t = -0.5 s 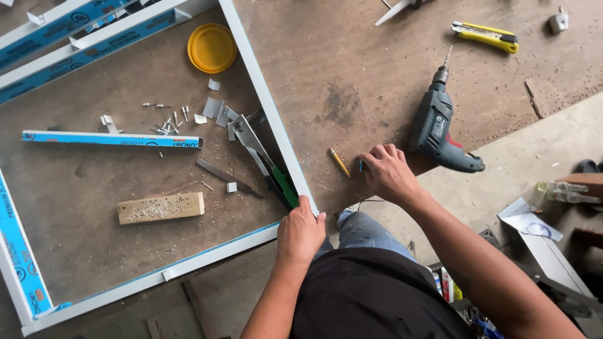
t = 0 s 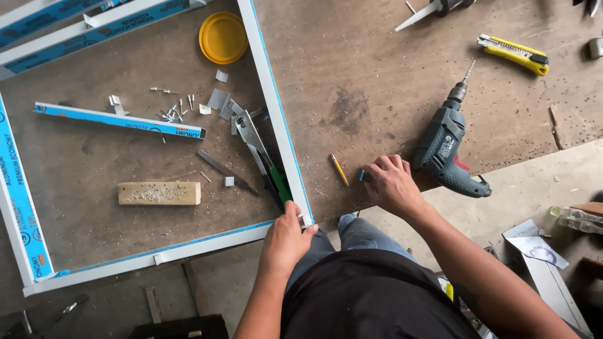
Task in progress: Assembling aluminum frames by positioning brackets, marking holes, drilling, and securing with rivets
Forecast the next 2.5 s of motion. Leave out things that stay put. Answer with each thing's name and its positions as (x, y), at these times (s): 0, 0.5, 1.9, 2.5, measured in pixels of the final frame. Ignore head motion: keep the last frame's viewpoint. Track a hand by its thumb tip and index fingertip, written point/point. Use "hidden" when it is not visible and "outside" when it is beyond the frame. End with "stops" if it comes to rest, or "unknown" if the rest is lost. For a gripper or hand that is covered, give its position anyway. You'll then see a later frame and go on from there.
small aluminum bracket with blue film: (363, 175) (347, 196) (303, 227) (307, 223)
left hand: (313, 227)/(298, 215) (288, 227)/(289, 221) (267, 230)/(271, 212) (285, 242)/(293, 229)
right hand: (369, 187)/(365, 170) (349, 207)/(343, 188) (307, 235)/(299, 219) (310, 234)/(302, 218)

